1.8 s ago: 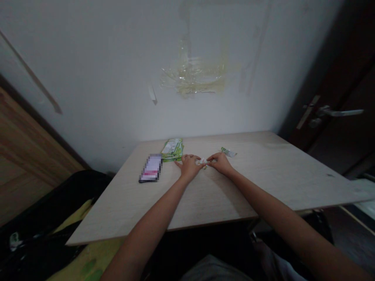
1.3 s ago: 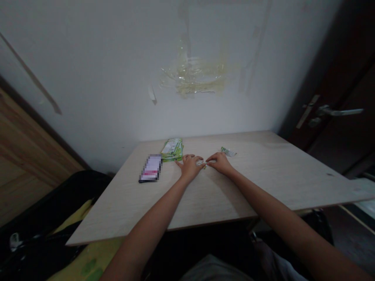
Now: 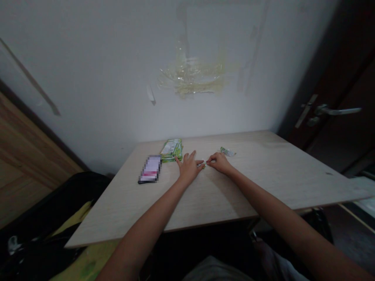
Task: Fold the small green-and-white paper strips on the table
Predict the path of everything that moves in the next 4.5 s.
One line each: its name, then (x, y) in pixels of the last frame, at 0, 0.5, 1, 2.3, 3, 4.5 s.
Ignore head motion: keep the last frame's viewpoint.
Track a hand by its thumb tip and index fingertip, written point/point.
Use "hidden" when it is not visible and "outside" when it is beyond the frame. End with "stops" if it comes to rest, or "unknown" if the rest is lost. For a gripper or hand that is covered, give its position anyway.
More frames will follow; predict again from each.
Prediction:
left hand: (204, 165)/(203, 162) (203, 164)/(204, 160) (202, 164)/(203, 160) (199, 168)/(200, 165) stops

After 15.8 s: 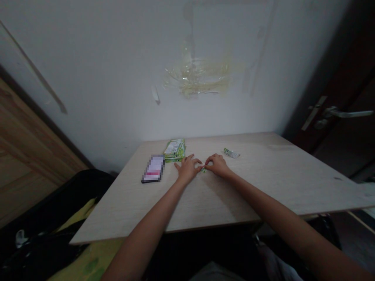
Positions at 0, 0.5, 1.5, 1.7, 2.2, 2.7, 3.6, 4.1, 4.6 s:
small green-and-white folded paper: (203, 169) (203, 167) (202, 167) (203, 167) (203, 165) (204, 166) (203, 165) (203, 165) (209, 158)
right hand: (204, 166)/(206, 164) (205, 166)/(207, 164) (205, 166)/(207, 165) (205, 165)/(207, 164) (205, 166)/(206, 165) (207, 166)/(209, 166) (207, 164)/(208, 164) (207, 163)/(208, 162) (211, 159)/(213, 159)

